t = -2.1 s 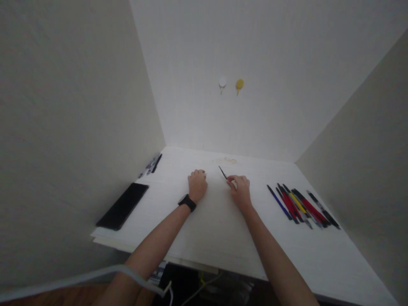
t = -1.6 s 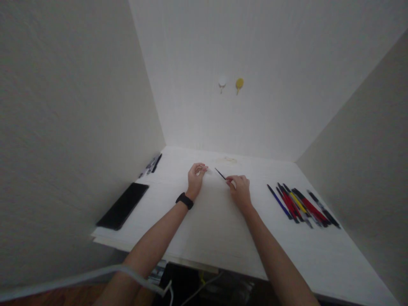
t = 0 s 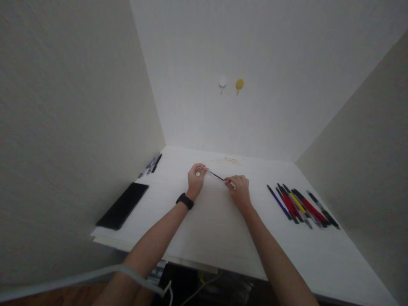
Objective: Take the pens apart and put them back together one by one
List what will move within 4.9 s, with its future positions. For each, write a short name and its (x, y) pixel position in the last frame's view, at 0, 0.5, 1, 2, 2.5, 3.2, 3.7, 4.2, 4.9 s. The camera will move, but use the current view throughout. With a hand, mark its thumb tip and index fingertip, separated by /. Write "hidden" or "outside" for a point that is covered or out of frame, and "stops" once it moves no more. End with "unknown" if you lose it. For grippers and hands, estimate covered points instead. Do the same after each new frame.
gray translucent pen: (225, 180) (224, 180) (222, 180) (220, 182) (220, 183) stops
clear pen tip section: (205, 170) (208, 172) (209, 173) (211, 175) (212, 175) hidden hidden hidden hidden
left hand: (206, 168)/(204, 168) (210, 169)/(207, 169) (212, 172)/(209, 171) (209, 169)/(210, 170) (210, 170)/(211, 168) (213, 172)/(212, 174) stops
right hand: (226, 181)/(224, 181) (225, 182)/(223, 181) (223, 182)/(222, 181) (220, 184)/(219, 183) (220, 185)/(219, 184) (216, 187)/(219, 190) (220, 181)/(215, 184) (217, 185)/(215, 191) (216, 185)/(216, 188)

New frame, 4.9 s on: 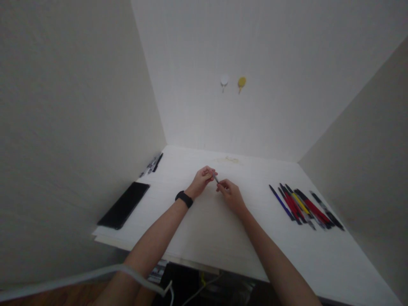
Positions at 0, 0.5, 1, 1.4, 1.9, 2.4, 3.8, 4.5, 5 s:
gray translucent pen: (219, 184) (219, 183) (219, 184) (219, 183) (218, 184) (218, 187) hidden (278, 206) (278, 206)
left hand: (214, 172)/(213, 174) (213, 171)/(211, 173) (214, 172)/(213, 173) (214, 172)/(213, 174) (214, 172)/(214, 174) (214, 171)/(220, 171) (211, 171)/(215, 173) (178, 163)/(173, 164) (161, 163)/(159, 163)
right hand: (218, 185)/(217, 188) (219, 183)/(220, 184) (220, 184)/(216, 189) (218, 185)/(220, 187) (218, 187)/(217, 191) (218, 186)/(215, 192) (274, 199)/(281, 202) (236, 186)/(240, 193) (236, 186)/(238, 193)

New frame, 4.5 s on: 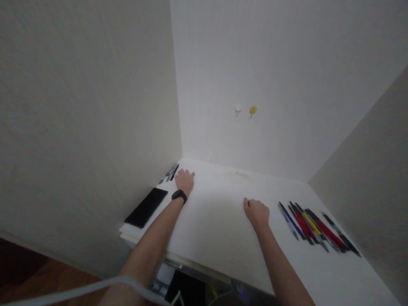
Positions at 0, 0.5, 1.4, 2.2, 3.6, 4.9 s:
black pen barrel: (175, 172) (175, 172) (192, 168) (239, 191) (230, 203) (228, 202)
left hand: (193, 173)/(188, 174) (178, 172)/(176, 172) (186, 173)/(186, 172) (229, 193)/(229, 195) (225, 188)/(225, 191) (223, 187)/(223, 190)
right hand: (247, 199)/(250, 207) (246, 199)/(248, 207) (247, 199)/(248, 206) (238, 192)/(234, 190) (230, 200)/(226, 206) (225, 200)/(227, 205)

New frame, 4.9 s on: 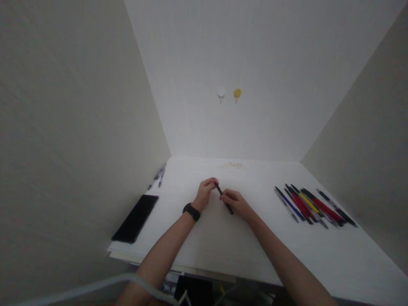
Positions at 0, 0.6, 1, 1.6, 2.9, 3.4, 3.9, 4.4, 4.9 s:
black pen barrel: (224, 198) (224, 199) (224, 199) (224, 199) (226, 194) (232, 194) (233, 194) stops
black pen tip section: hidden hidden hidden hidden (217, 180) (216, 181) (216, 181) (209, 181) (207, 184)
left hand: (217, 182)/(217, 185) (216, 181)/(217, 185) (216, 180)/(218, 185) (216, 181)/(218, 185) (219, 182)/(220, 183) (219, 181)/(214, 184) (217, 180)/(214, 183) (211, 177)/(212, 178) (208, 184)/(208, 184)
right hand: (221, 196)/(223, 201) (221, 196)/(223, 202) (221, 197)/(221, 201) (220, 202)/(222, 200) (224, 192)/(222, 195) (227, 193)/(228, 192) (227, 190)/(226, 191) (230, 188)/(230, 191) (230, 188)/(230, 191)

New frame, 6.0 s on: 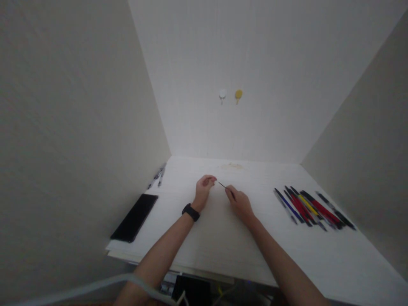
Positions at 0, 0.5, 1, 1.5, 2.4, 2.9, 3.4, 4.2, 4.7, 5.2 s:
black pen barrel: (232, 194) (237, 191) (239, 192) (232, 196) (230, 198) (234, 186) (235, 182) (228, 190) (220, 182) (213, 180)
thin pen ink refill: (222, 184) (228, 181) (230, 180) (223, 186) (226, 188) (227, 192) stops
small pen spring: hidden hidden hidden (217, 180) (216, 188) stops
left hand: (215, 179)/(215, 179) (219, 186)/(220, 185) (221, 188)/(220, 183) (218, 180)/(219, 184) (206, 175)/(210, 172) (208, 176)/(212, 176) (211, 177)/(214, 176) (220, 182)/(221, 184) (219, 180)/(219, 180) (210, 175)/(210, 176)
right hand: (226, 190)/(224, 192) (232, 187)/(230, 188) (234, 186)/(231, 187) (225, 192)/(224, 197) (227, 195)/(229, 198) (232, 187)/(230, 185) (236, 187)/(232, 177) (226, 191)/(223, 192) (229, 190)/(226, 186) (235, 188)/(235, 190)

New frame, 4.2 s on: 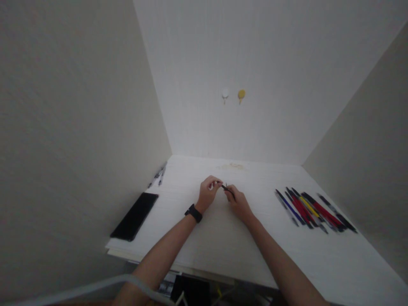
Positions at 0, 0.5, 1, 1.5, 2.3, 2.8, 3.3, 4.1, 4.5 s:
black pen barrel: (229, 190) (221, 182) (214, 180) (215, 181) (216, 181) (231, 185) (233, 185) (245, 183) (246, 188)
left hand: (221, 182)/(222, 184) (220, 180)/(220, 180) (211, 175)/(210, 176) (212, 175)/(212, 176) (213, 176)/(212, 177) (226, 186)/(224, 186) (227, 190)/(229, 188) (218, 181)/(221, 183) (216, 179)/(219, 183)
right hand: (226, 192)/(224, 192) (230, 191)/(226, 186) (235, 189)/(236, 190) (233, 192)/(235, 190) (236, 189)/(237, 190) (234, 187)/(232, 182) (237, 184)/(236, 182) (248, 187)/(246, 184) (249, 191)/(249, 192)

